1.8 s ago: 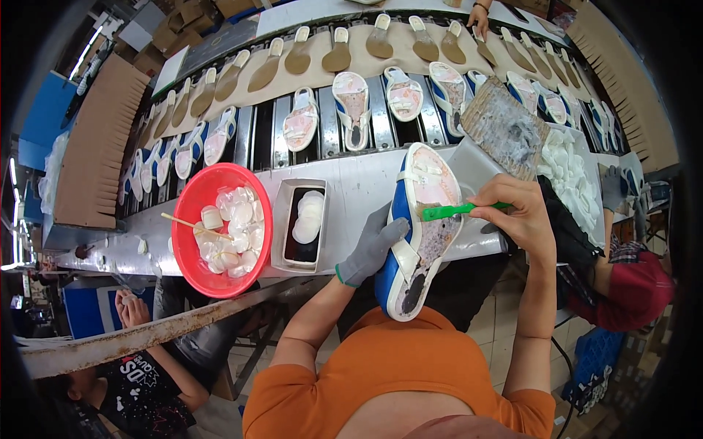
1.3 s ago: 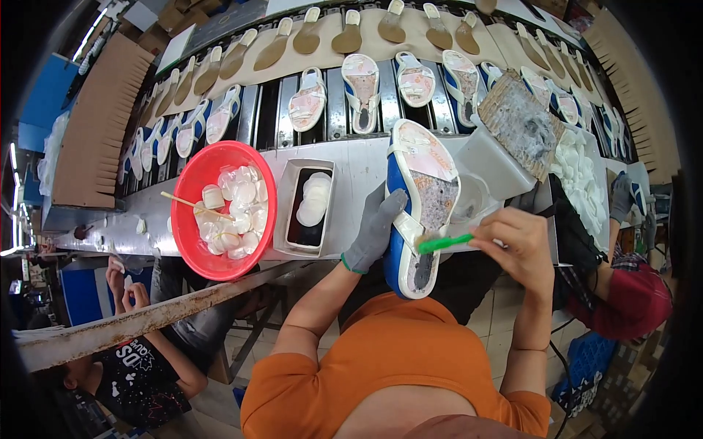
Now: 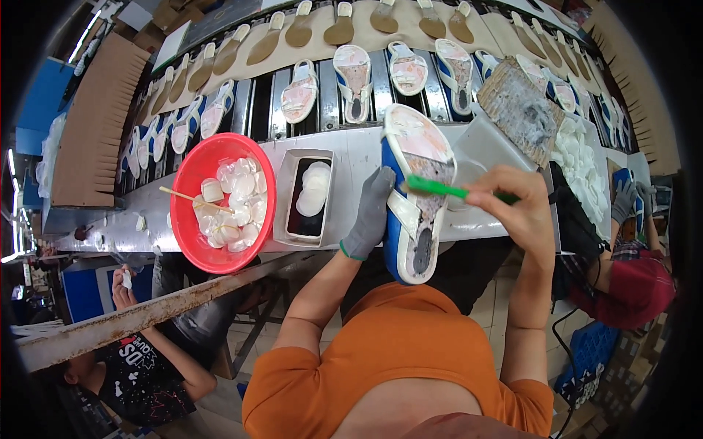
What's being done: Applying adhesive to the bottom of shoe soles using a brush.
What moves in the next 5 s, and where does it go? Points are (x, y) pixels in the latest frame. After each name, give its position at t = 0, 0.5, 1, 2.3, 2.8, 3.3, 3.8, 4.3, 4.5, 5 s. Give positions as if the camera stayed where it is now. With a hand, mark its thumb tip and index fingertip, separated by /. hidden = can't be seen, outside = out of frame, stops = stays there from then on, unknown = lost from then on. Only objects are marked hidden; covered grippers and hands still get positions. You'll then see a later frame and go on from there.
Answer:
green-handled brush: (456, 192) (444, 213) (439, 246) (413, 213) (434, 203) (442, 128) (465, 167) (471, 194) (467, 197) (456, 176)
blue and white wedge sandal: (417, 193) (402, 186) (402, 185) (408, 221) (359, 169) (396, 184) (397, 183) (386, 213) (386, 218) (409, 220)
left hand: (385, 171)/(407, 168) (373, 165)/(392, 157) (373, 161)/(392, 155) (401, 179)/(417, 173) (321, 169)/(339, 140) (371, 173)/(386, 150) (369, 174)/(383, 150) (371, 188)/(391, 186) (369, 195)/(389, 192) (395, 204)/(407, 199)
right hand: (470, 200)/(472, 193) (463, 218)/(468, 210) (458, 244)/(464, 234) (437, 203)/(441, 190) (450, 212)/(458, 203) (462, 137)/(472, 135) (482, 174)/(488, 170) (480, 207)/(487, 209) (482, 207)/(482, 213) (470, 189)/(475, 185)

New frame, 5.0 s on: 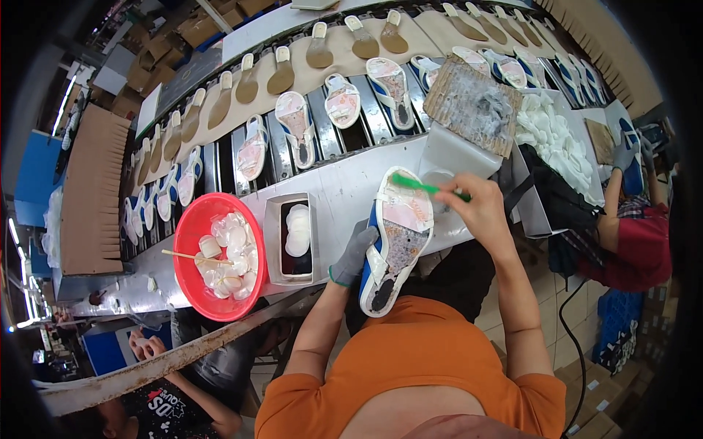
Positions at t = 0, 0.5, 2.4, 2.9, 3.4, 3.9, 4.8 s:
green-handled brush: (426, 189) (443, 219) (556, 101) (563, 118) (503, 105) (495, 91) (423, 186)
blue and white wedge sandal: (395, 239) (356, 222) (365, 206) (360, 201) (360, 201) (360, 201) (372, 189)
white insole padding strip: hidden hidden hidden (555, 152) (484, 155) (451, 165) (417, 257)
left hand: (373, 228)/(389, 219) (338, 212)/(357, 201) (376, 192)/(360, 164) (403, 197)/(398, 168) (481, 181)/(472, 165) (428, 203)/(424, 202) (342, 180)/(358, 162)
right hand: (442, 197)/(448, 192) (472, 229)/(470, 219) (558, 122)/(564, 128) (552, 133)/(547, 135) (485, 140)/(485, 137) (474, 122)/(474, 120) (418, 230)/(428, 219)

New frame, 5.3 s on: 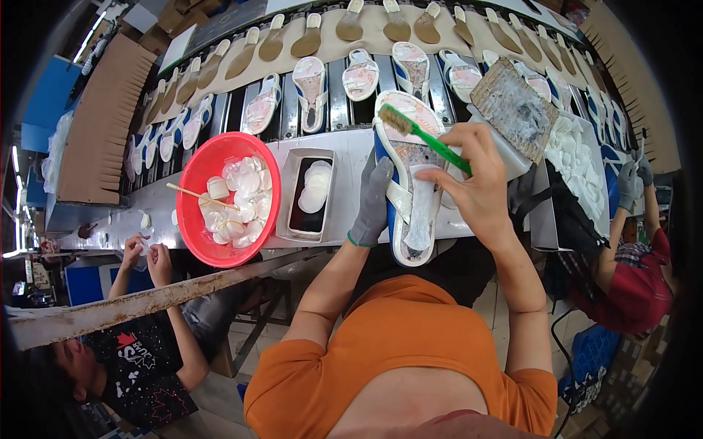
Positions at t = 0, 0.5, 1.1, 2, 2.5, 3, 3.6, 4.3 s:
green-handled brush: (428, 140) (436, 187) (430, 114) (537, 121) (477, 190) (485, 198) (270, 104) (252, 134)
blue and white wedge sandal: (410, 178) (389, 171) (389, 178) (239, 98) (213, 111) (207, 115) (199, 119) (199, 119)
white insole padding strip: (422, 209) (401, 192) (394, 190) hidden hidden hidden hidden hidden
left hand: (385, 160)/(403, 143) (360, 151)/(375, 137) (364, 149)/(384, 140) (190, 107)/(192, 108) (178, 106)/(191, 100) (197, 110)/(195, 91) (361, 202)/(353, 176) (347, 213)/(344, 193)
right hand: (431, 167)/(440, 150) (452, 194)/(453, 182) (444, 126)/(448, 117) (531, 136)/(524, 128) (489, 206)/(491, 195) (483, 211)/(481, 206) (289, 111)/(287, 109) (265, 130)/(267, 129)

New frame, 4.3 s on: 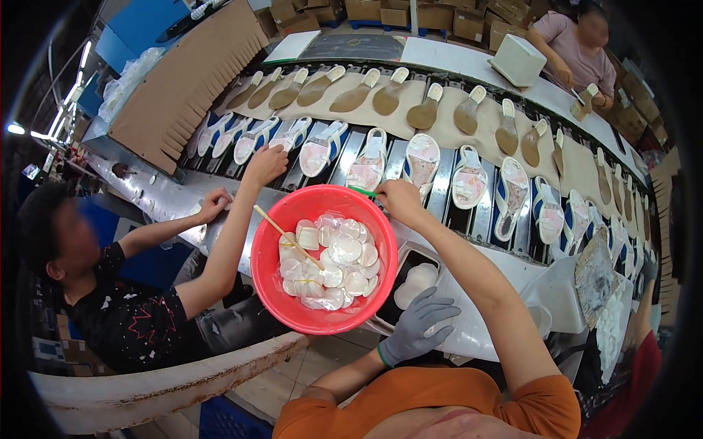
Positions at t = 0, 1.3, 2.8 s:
green-handled brush: (365, 192) (464, 208) (524, 226)
blue and white wedge sandal: (421, 165) (421, 165) (396, 128)
left hand: (447, 328)/(455, 312) (457, 295)/(464, 279) (424, 137)/(371, 134)
right hand: (380, 196)/(381, 194) (477, 214)/(477, 211) (515, 243)/(521, 234)

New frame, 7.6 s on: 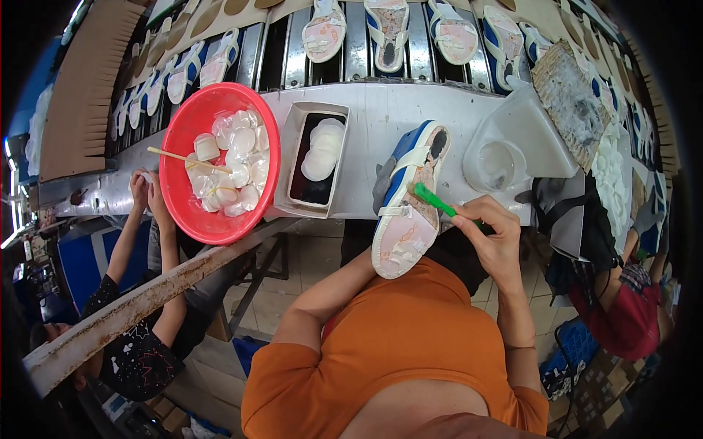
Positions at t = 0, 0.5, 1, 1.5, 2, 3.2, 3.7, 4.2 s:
green-handled brush: (445, 207) (446, 203) (412, 243) (401, 247) (413, 198) (504, 182) (518, 211) (513, 161)
blue and white wedge sandal: hidden hidden (413, 196) (412, 192) (400, 161) (394, 171) (420, 175) (461, 184)
right hand: (456, 219)/(457, 211) (458, 227)/(462, 217) (445, 242)/(448, 231) (439, 249)/(442, 241) (441, 221)/(449, 209) (514, 201)/(520, 199) (525, 226)/(523, 220) (525, 174)/(529, 169)

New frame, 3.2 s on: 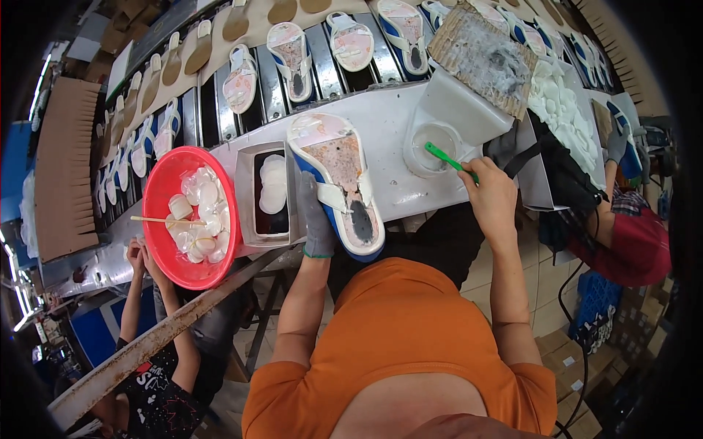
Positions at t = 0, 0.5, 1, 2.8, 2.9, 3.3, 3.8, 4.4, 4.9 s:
green-handled brush: (448, 160) (463, 183) (424, 138) (420, 97) (418, 96) (428, 126) (431, 118) (429, 108) (434, 140)
blue and white wedge sandal: (336, 184) (354, 181) (389, 177) (383, 153) (382, 153) (381, 158) (377, 153) (390, 161) (384, 161)
left hand: (302, 176)/(323, 156) (322, 171)/(346, 152) (372, 188)/(374, 150) (353, 148)/(367, 118) (352, 146)/(367, 117) (354, 147)/(370, 122) (345, 140)/(362, 118) (359, 153)/(376, 125) (355, 148)/(373, 126)
right hand: (464, 175)/(469, 171) (475, 194)/(472, 190) (440, 145)/(445, 138) (440, 105)/(446, 94) (441, 105)/(448, 94) (452, 133)/(458, 116) (452, 126)/(460, 115) (450, 118)/(454, 102) (461, 145)/(468, 133)

